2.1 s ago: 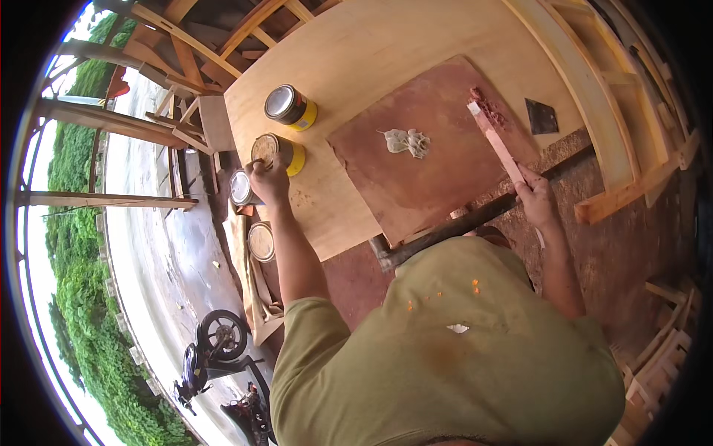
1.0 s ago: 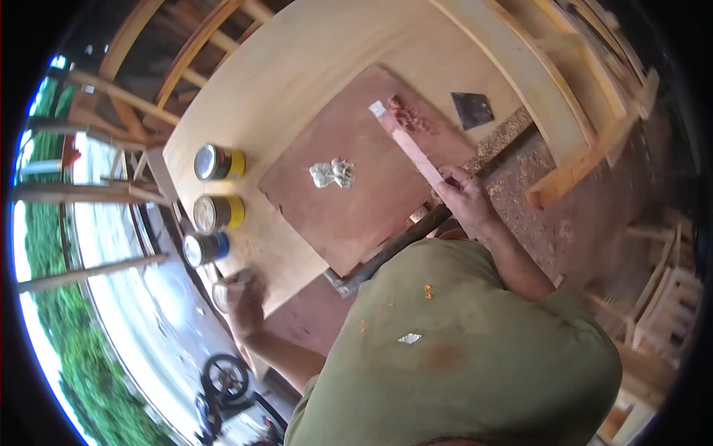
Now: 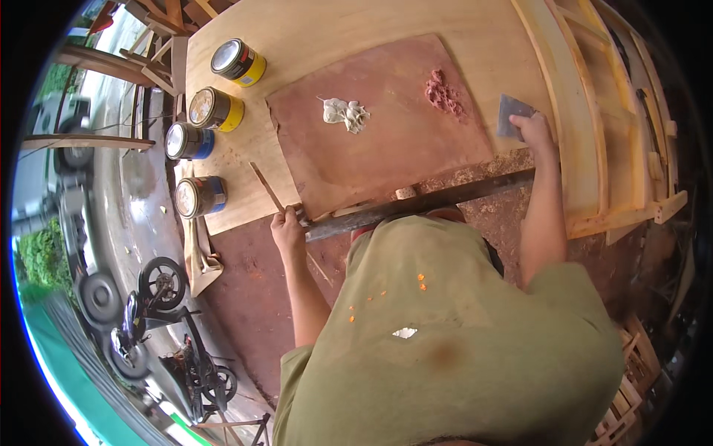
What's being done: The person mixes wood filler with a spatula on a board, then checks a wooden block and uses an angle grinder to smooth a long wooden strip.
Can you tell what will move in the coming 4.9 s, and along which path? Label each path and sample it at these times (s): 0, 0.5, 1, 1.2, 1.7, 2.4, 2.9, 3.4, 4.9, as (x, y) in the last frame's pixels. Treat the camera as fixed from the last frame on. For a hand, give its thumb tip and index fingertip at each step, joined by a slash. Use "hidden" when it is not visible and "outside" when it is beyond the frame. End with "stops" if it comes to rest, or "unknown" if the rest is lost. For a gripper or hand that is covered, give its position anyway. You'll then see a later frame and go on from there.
flat wooden stick: (284, 214) (263, 216) (257, 237) (250, 247) (215, 291) (217, 290) (221, 302) (230, 286) (234, 282)
dark metal scraper blade: (514, 117) (444, 158) (335, 225) (297, 250) (210, 303) (213, 302) (228, 314) (226, 316) (214, 282)
left hand: (289, 205)/(297, 207) (268, 204)/(279, 208) (258, 233)/(268, 227) (234, 245)/(250, 241) (213, 271)/(225, 257) (200, 266)/(215, 273) (201, 279)/(218, 284) (212, 272)/(226, 271) (216, 274)/(241, 274)
right hand: (509, 121)/(510, 124) (383, 196)/(367, 185) (352, 164)/(343, 160) (315, 235)/(303, 231) (216, 282)/(208, 278) (223, 293)/(211, 282) (229, 305)/(219, 299) (234, 297)/(225, 290) (232, 261)/(222, 256)

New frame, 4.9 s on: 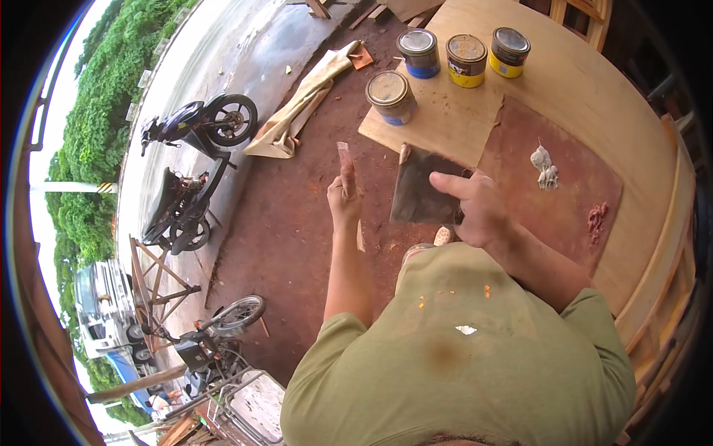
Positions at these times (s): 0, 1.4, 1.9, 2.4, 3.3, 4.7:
flat wooden stick: (350, 187) (399, 157) (404, 160) (407, 164) (445, 199) (512, 195)
dark metal scraper blade: (427, 188) (424, 178) (428, 180) (428, 185) (543, 184) (568, 213)
left hand: (346, 166)/(359, 186) (400, 191)/(410, 170) (399, 187)/(405, 172) (395, 188)/(406, 177) (459, 186)/(457, 202) (532, 183)/(526, 189)
right hand: (433, 185)/(418, 169) (436, 164)/(425, 160) (441, 166)/(429, 163) (441, 173)/(429, 162) (543, 187)/(543, 173) (561, 235)/(568, 210)

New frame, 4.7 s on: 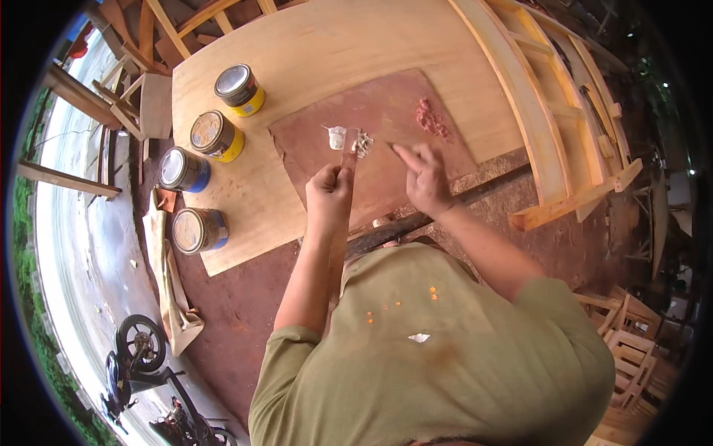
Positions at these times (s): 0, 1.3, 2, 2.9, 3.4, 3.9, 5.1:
flat wooden stick: (345, 195) (314, 218) (309, 231) (288, 188) (285, 181) (287, 183) (285, 194)
dark metal scraper blade: (399, 149) (418, 176) (462, 161) (384, 123) (427, 139) (395, 135) (357, 136)
left hand: (347, 169)/(349, 177) (304, 177)/(305, 188) (285, 203)/(294, 215) (286, 168)/(284, 176) (289, 170)/(285, 173) (285, 172)/(287, 179) (284, 168)/(286, 176)
right hand: (413, 169)/(396, 148) (432, 191)/(413, 183) (471, 160)/(467, 154) (386, 124)/(376, 118) (434, 148)/(420, 140) (404, 136)/(393, 128) (369, 130)/(354, 139)

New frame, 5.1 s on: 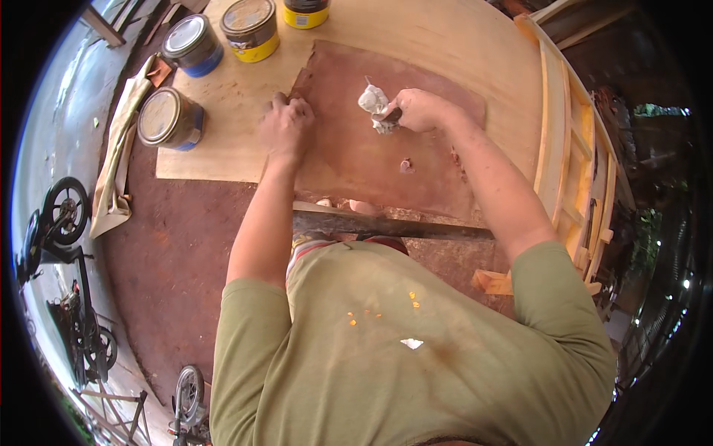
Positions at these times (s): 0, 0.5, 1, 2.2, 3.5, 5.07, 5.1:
dark metal scraper blade: (390, 116) (398, 120) (402, 121) (421, 169) (469, 167) (420, 194) (420, 194)
left hand: (299, 101)/(295, 111) (314, 103)/(311, 107) (314, 100)/(313, 109) (303, 101)/(297, 111) (299, 102)/(289, 113) stops
right hand: (406, 119)/(385, 117) (417, 121)/(393, 119) (414, 124)/(394, 120) (434, 187)/(423, 170) (480, 177)/(467, 164) (430, 217)/(422, 193) (429, 220)/(421, 196)

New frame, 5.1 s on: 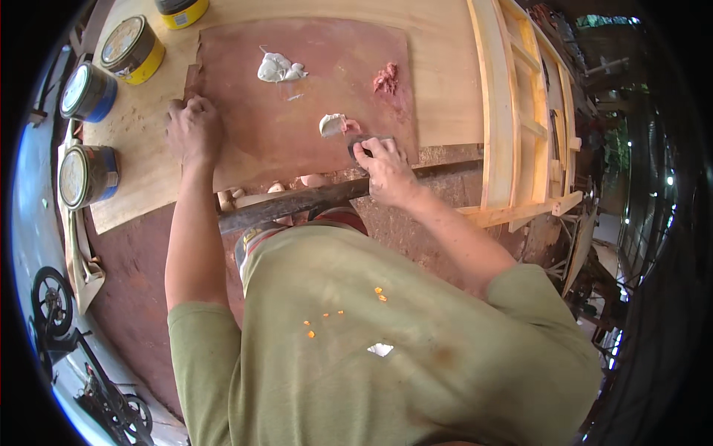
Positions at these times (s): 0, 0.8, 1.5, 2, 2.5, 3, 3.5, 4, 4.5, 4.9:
dark metal scraper blade: (358, 147) (392, 87) (388, 105) (363, 158) (399, 149) (391, 153) (371, 165) (374, 142) (339, 133) (344, 128)
right hand: (376, 171)/(360, 148) (400, 95)/(391, 85) (401, 112)/(383, 108) (380, 181)/(360, 160) (403, 140)/(397, 137) (392, 143)/(391, 139) (372, 154)/(371, 150) (372, 131)/(369, 127) (372, 146)/(349, 139) (367, 133)/(342, 126)

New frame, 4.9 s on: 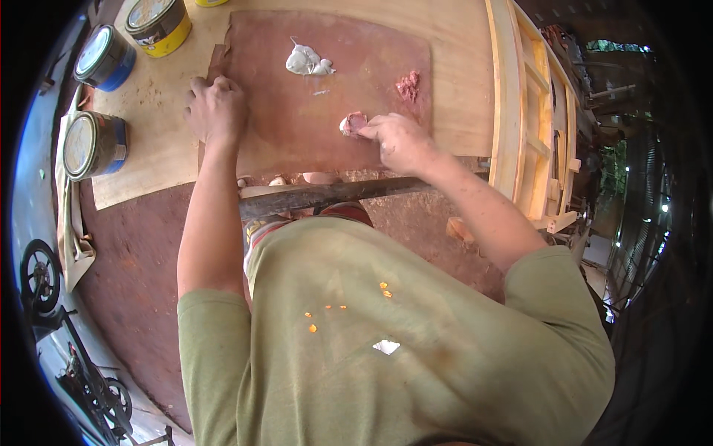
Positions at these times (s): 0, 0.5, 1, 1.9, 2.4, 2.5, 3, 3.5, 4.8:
dark metal scraper blade: (363, 128) (372, 121) (357, 123) (382, 166) (372, 151) (379, 155) (374, 144) (365, 140) (349, 130)
right hand: (385, 135)/(361, 126) (390, 133)/(368, 130) (376, 129)/(354, 121) (383, 158)/(382, 147) (372, 143)/(372, 133) (380, 149)/(379, 137) (378, 137)/(378, 125) (365, 134)/(365, 122) (370, 140)/(347, 128)

